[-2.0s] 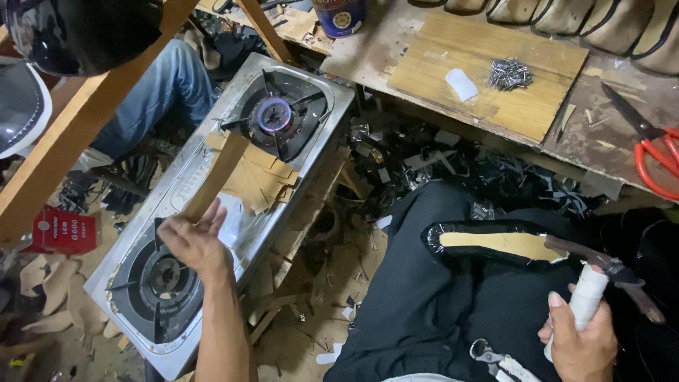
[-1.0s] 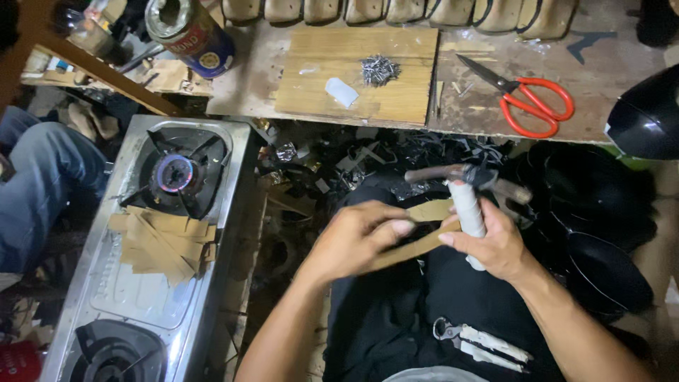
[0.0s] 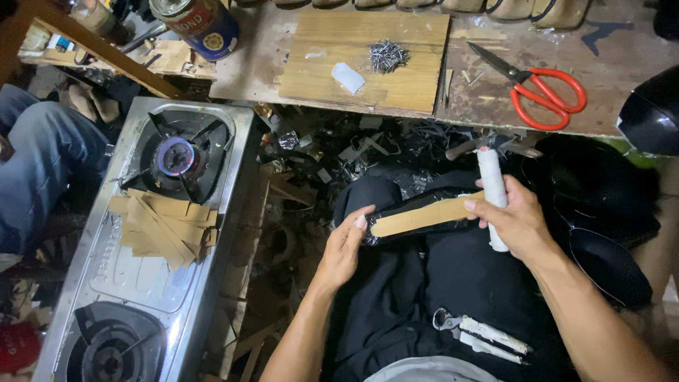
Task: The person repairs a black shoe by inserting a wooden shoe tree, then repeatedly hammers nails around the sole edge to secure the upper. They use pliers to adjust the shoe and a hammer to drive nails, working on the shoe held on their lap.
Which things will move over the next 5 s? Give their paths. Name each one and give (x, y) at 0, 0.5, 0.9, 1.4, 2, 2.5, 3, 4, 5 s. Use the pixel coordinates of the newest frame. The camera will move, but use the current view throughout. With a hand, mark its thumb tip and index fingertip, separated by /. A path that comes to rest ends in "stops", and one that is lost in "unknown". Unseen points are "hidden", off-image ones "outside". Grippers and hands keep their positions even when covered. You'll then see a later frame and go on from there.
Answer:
tan cardboard strip: (424, 215) (434, 211) (437, 216) (438, 211) (441, 215) (448, 220) (439, 230) (375, 241) (395, 276)
hammer with white-wrapped handle: (492, 183) (486, 179) (486, 187) (525, 278) (507, 244) (544, 213) (475, 111) (484, 119) (484, 119)
black shoe with tan sole: (422, 218) (432, 211) (433, 213) (433, 209) (437, 215) (444, 219) (431, 229) (369, 237) (391, 273)
red-handled scissors: (525, 82) (525, 82) (525, 82) (525, 82) (525, 82) (525, 82) (525, 82) (513, 268) (493, 267)
left hand: (362, 220)/(375, 211) (385, 221)/(382, 209) (396, 221)/(386, 213) (393, 219)/(384, 212) (398, 224)/(388, 216) (404, 230)/(395, 218) (389, 236)/(382, 222) (320, 247)/(314, 227) (338, 270)/(336, 254)
right hand: (469, 205)/(478, 186) (471, 197)/(481, 186) (472, 206)/(486, 192) (492, 264)/(492, 253) (506, 266)/(517, 248) (550, 229)/(569, 201) (503, 126)/(513, 97) (530, 300)/(531, 275) (546, 303)/(534, 260)

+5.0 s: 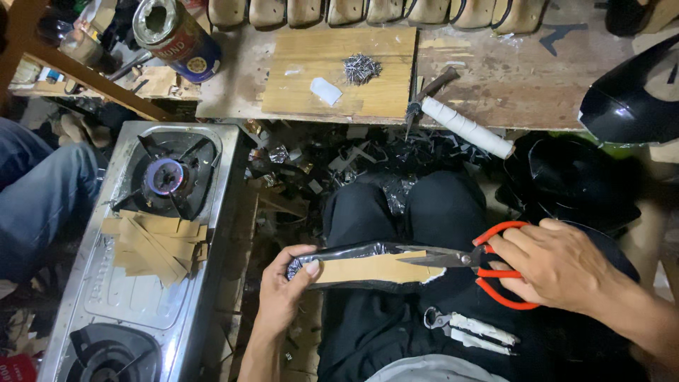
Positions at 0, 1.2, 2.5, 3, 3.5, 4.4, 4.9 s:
tan cardboard strip: (369, 268) (376, 255) hidden hidden hidden hidden hidden
black shoe with tan sole: (366, 266) (371, 257) outside outside outside stops
red-handled scissors: (472, 260) (522, 80) (519, 69) stops
wooden shoe last: (517, 15) (517, 15) (517, 15) (517, 15) outside (309, 201) (96, 152)
left hand: (316, 266)/(315, 253) (316, 266)/(321, 254) (389, 169)/(390, 168) (379, 171)/(381, 169) (379, 172)/(381, 169) (293, 204)/(295, 181) (357, 256)/(364, 242)
right hand: (505, 283)/(491, 244) (520, 96)/(545, 85) outside outside outside (363, 204)/(365, 165) (150, 143)/(152, 131)

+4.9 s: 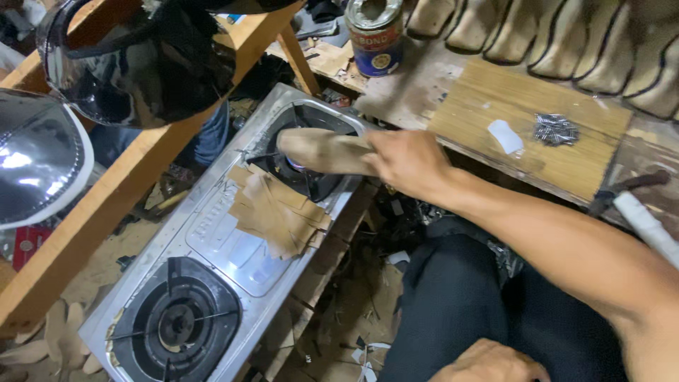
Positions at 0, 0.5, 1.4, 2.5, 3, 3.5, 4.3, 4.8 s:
wooden shoe last: (327, 152) (262, 121) (570, 325) outside outside (611, 339) (638, 352) (627, 340)
glossy black shoe upper: (249, 4) (249, 4) (249, 4) outside (590, 348) (551, 320) (566, 331) (561, 325)
right hand: (367, 158)/(370, 146) (294, 110)/(289, 102) outside outside outside (660, 367)/(661, 330) outside (676, 369)/(677, 344)

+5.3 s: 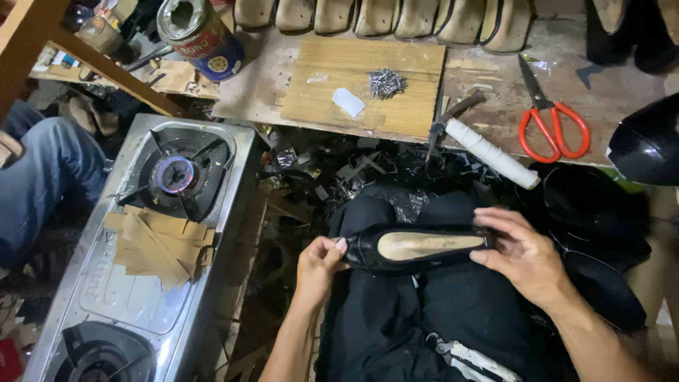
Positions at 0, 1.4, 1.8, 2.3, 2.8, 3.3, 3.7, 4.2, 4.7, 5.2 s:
wooden shoe last: (424, 245) (417, 268) (421, 274) (429, 264) (431, 249) (456, 235) (423, 318) (405, 346) (387, 324) (444, 377)
glossy black shoe upper: (412, 249) (384, 281) (391, 286) (403, 274) (409, 261) (444, 255) (423, 322) (402, 355) (385, 330) outside
pliers with white-wrapped handles: (467, 360) (467, 360) (467, 360) (467, 360) (467, 360) (467, 360) (467, 360) (467, 360) (449, 364) (494, 366)
left hand: (341, 241)/(340, 249) (333, 259)/(333, 264) (334, 258)/(331, 264) (340, 254)/(337, 259) (343, 251)/(343, 257) (378, 258)/(378, 268) (412, 309)/(403, 260) (398, 316)/(408, 289) (376, 280)/(380, 261) (438, 345)/(431, 312)
right hand: (478, 256)/(476, 225) (492, 266)/(486, 246) (494, 286)/(480, 255) (498, 265)/(490, 246) (496, 236)/(497, 216) (407, 284)/(402, 269) (433, 306)/(432, 274) (412, 320)/(405, 290) (442, 370)/(450, 335) outside/(501, 381)

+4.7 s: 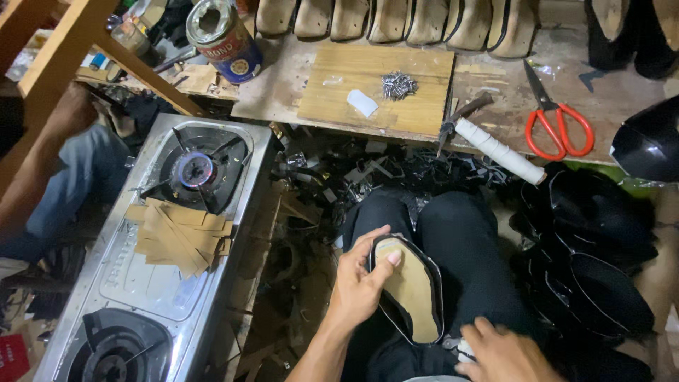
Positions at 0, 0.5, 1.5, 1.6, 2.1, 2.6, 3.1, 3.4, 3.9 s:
wooden shoe last: (411, 289) (458, 322) (509, 381) outside (486, 334) (479, 332) (491, 344) (475, 338) (471, 331)
glossy black shoe upper: (410, 290) (454, 313) (513, 366) (519, 370) (488, 324) (481, 324) (491, 337) (476, 336) (471, 327)
pliers with white-wrapped handles: (463, 347) (507, 338) outside outside (535, 348) (516, 332) (530, 340) (520, 336) (508, 321)
left hand: (396, 255)/(399, 240) (457, 312)/(449, 282) (514, 380)/(514, 340) outside/(521, 346) (490, 334)/(495, 303) (464, 310)/(484, 276) (479, 316)/(498, 288) (470, 300)/(480, 282) (459, 295)/(474, 270)
right hand: (456, 352)/(462, 320) (527, 365)/(516, 355) outside outside (524, 357)/(542, 376) (505, 338)/(511, 335) (527, 359)/(537, 373) (510, 352)/(520, 349) (499, 332)/(507, 333)

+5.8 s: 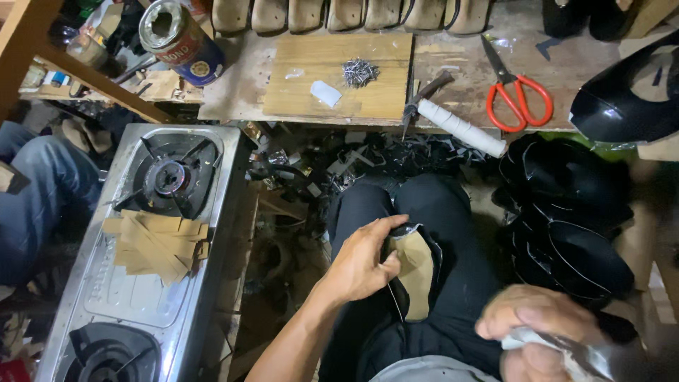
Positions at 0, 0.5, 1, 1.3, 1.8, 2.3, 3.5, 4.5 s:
wooden shoe last: (414, 274) (409, 278) (406, 273) (432, 243) (408, 242) (403, 238) (422, 338) (414, 205)
glossy black shoe upper: (415, 272) (408, 275) (406, 270) (415, 240) (399, 244) (395, 238) (415, 305) (414, 206)
pliers with white-wrapped handles: (541, 342) (421, 269) (460, 342) (460, 342) (460, 342) (460, 342) (460, 342) (455, 335)
left hand: (393, 258)/(402, 218) (387, 259)/(393, 218) (355, 239)/(350, 199) (366, 232)/(378, 217) (370, 237)/(379, 230) (364, 235)/(369, 226) (378, 288)/(380, 289) (427, 237)/(406, 209)
right hand: (504, 281)/(496, 287) (427, 282)/(432, 276) (472, 276)/(450, 271) (450, 297)/(466, 262) (433, 284)/(448, 256) (435, 288)/(444, 250) (461, 287)/(458, 286) (460, 363)/(467, 333)

